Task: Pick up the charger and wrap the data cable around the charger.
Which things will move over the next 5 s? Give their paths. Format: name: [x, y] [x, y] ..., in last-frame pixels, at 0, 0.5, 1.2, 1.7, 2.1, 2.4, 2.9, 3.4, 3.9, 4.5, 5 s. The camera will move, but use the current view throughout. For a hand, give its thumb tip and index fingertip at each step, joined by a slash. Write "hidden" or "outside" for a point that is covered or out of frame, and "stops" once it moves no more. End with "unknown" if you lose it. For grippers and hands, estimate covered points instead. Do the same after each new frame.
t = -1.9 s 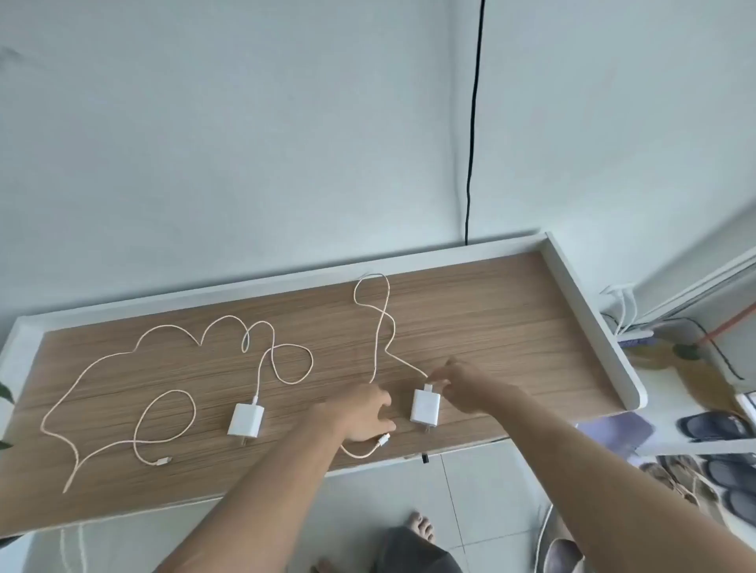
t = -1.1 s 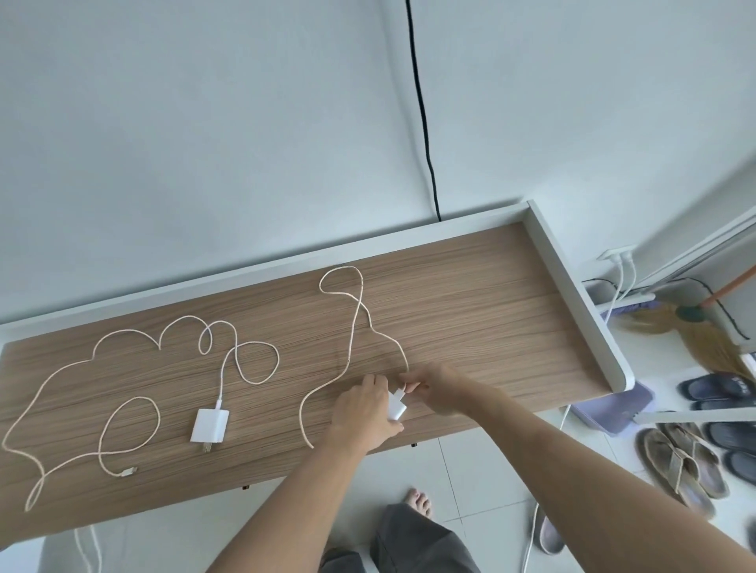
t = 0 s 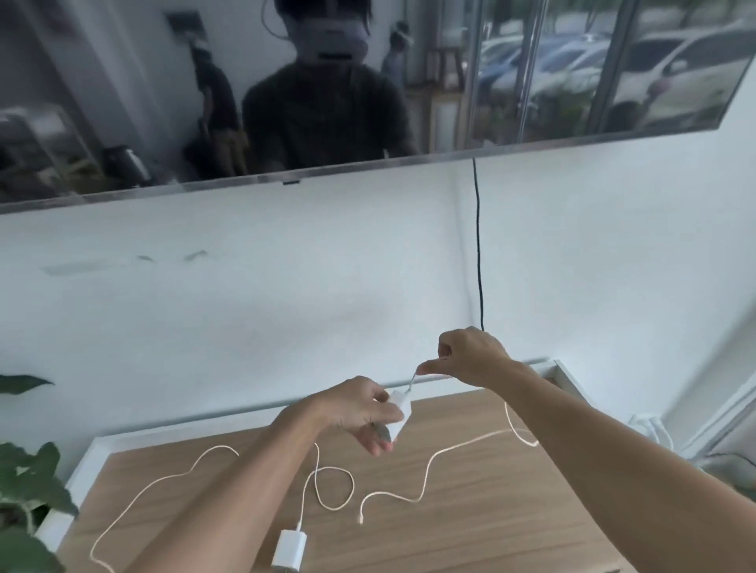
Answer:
white charger with cable: [398, 412] [370, 398] [337, 297] [317, 310] [323, 335] [326, 352] [327, 330] [277, 300] [288, 321] [320, 339] [287, 286]
left hand: [401, 422]/[394, 426] [361, 405]/[369, 393] [327, 311]/[338, 303] [318, 322]/[313, 316] [328, 351]/[317, 340] [332, 372]/[328, 348] [306, 355]/[318, 317] [278, 317]/[270, 293] [303, 342]/[299, 325] [309, 362]/[321, 330] [274, 304]/[284, 292]
right hand: [416, 369]/[450, 363] [416, 318]/[452, 323] [404, 319]/[428, 352] [380, 378]/[382, 390] [358, 377]/[376, 389] [342, 320]/[343, 321] [356, 296]/[373, 306] [322, 374]/[341, 381] [303, 321]/[314, 328] [339, 289]/[358, 293] [329, 327]/[335, 353]

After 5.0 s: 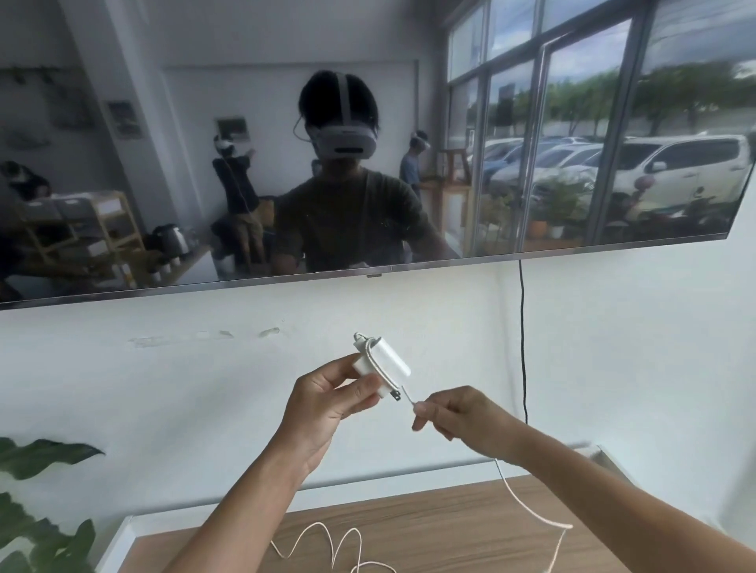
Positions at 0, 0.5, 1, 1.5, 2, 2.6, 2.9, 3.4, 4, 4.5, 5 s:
white charger with cable: [383, 365] [373, 369] [396, 392] [410, 403] [368, 360] [427, 420] [441, 460] [407, 415] [368, 430] [397, 468] [377, 437]
left hand: [382, 382]/[382, 370] [374, 378]/[367, 362] [401, 404]/[397, 393] [401, 418]/[409, 392] [366, 369]/[368, 360] [418, 430]/[424, 408] [434, 460]/[443, 452] [407, 437]/[414, 420] [372, 433]/[368, 424] [392, 475]/[396, 461] [364, 452]/[373, 441]
right hand: [414, 404]/[417, 429] [412, 411]/[433, 425] [403, 373]/[405, 370] [412, 354]/[425, 362] [399, 407]/[385, 419] [449, 343]/[432, 342] [458, 323]/[439, 316] [441, 417]/[419, 417] [416, 485]/[449, 491] [408, 422]/[417, 408] [406, 453]/[403, 475]

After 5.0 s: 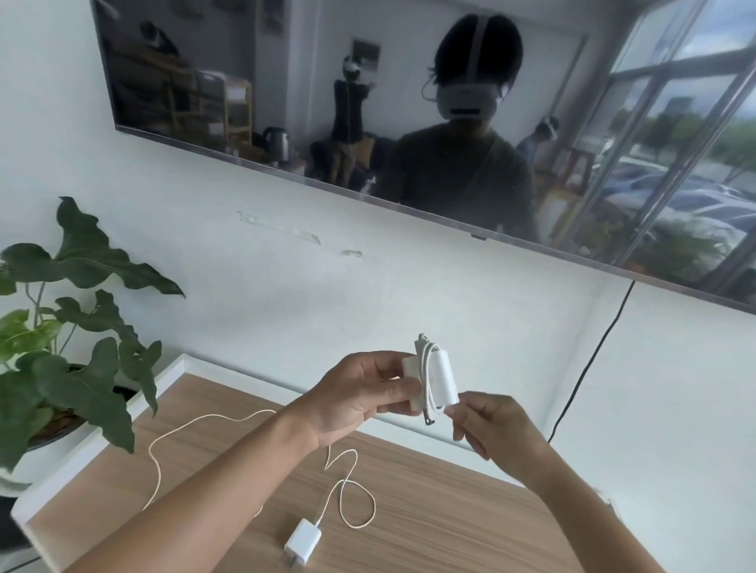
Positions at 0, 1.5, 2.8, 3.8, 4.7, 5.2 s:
white charger with cable: [432, 379] [427, 349] [426, 350] [428, 365] [425, 393] [420, 399]
left hand: [423, 385]/[428, 380] [428, 360]/[414, 348] [428, 358]/[420, 341] [420, 362]/[428, 356] [417, 396]/[420, 383] [408, 393]/[406, 385]
right hand: [448, 406]/[443, 422] [456, 365]/[453, 363] [446, 365]/[438, 355] [446, 385]/[441, 345] [434, 420]/[428, 366] [434, 424]/[424, 372]

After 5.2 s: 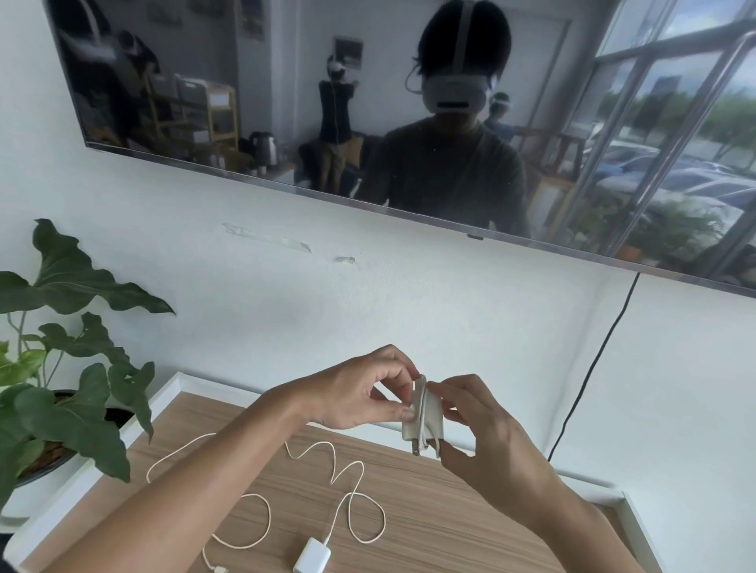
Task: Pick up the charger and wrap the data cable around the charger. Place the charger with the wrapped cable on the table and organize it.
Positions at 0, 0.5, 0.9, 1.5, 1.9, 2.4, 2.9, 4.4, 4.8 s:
white charger with cable: [423, 415] [428, 415] [420, 447] outside outside outside outside outside outside
white charger with cable: [312, 558] [312, 558] [312, 558] [312, 558] [329, 537] [337, 541] [328, 525] outside outside
left hand: [410, 408]/[408, 401] [418, 405]/[412, 393] [411, 428]/[406, 414] [307, 569]/[284, 553] outside/[305, 549] outside/[314, 561] [328, 542]/[320, 526] outside outside/[446, 566]
right hand: [439, 441]/[426, 385] [441, 446]/[435, 393] [431, 476]/[422, 418] outside outside outside outside outside outside

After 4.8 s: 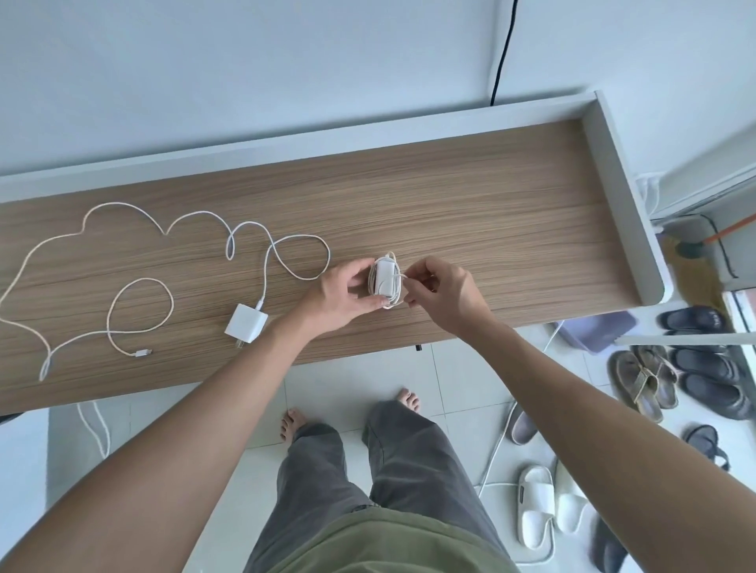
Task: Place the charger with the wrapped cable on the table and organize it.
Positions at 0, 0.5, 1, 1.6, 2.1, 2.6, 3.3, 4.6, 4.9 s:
left hand: [385, 303]/[372, 260] [369, 295]/[370, 272] [375, 265]/[376, 261] [376, 265]/[372, 264] [382, 281]/[375, 271] [387, 291]/[381, 270] [379, 282]/[378, 260] [374, 303]/[363, 285] [374, 277]/[375, 278]
right hand: [410, 283]/[410, 284] [404, 265]/[403, 265] [398, 256]/[402, 261] [397, 255]/[405, 261] [407, 265]/[403, 264] [393, 296]/[401, 268] [390, 295]/[399, 258] [391, 281]/[399, 264] [389, 283]/[400, 265]

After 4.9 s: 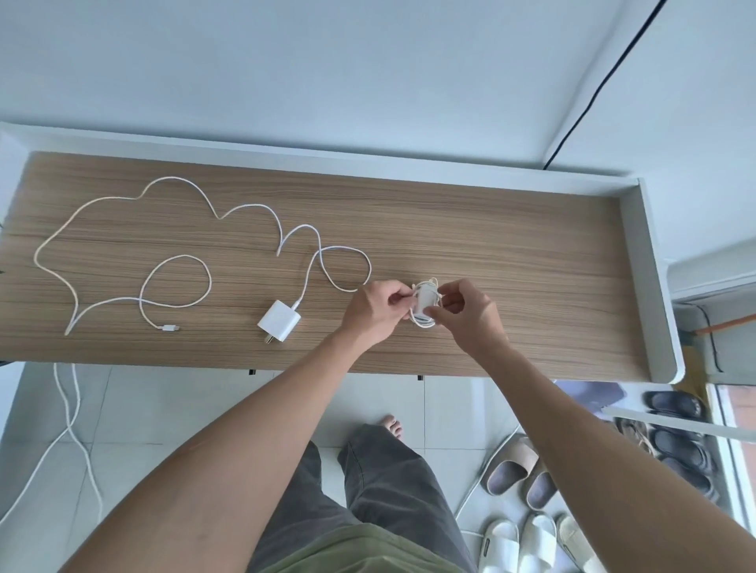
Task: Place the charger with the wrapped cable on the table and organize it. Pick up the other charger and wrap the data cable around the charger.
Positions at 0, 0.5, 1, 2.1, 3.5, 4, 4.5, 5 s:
white charger with cable: [279, 320] [279, 320] [279, 320] [279, 320] [279, 320] [279, 320] [284, 316] [262, 316]
left hand: [414, 302]/[414, 304] [416, 283]/[415, 291] [416, 272]/[410, 287] [428, 298]/[412, 292] [419, 295]/[412, 286] [374, 289]/[366, 297] [300, 336]/[274, 301] [259, 337]/[259, 323]
right hand: [426, 311]/[440, 296] [445, 293]/[445, 294] [440, 283]/[438, 284] [438, 308]/[429, 295] [441, 312]/[441, 301] [447, 291]/[449, 291] [349, 291]/[341, 289] [303, 293]/[300, 289]

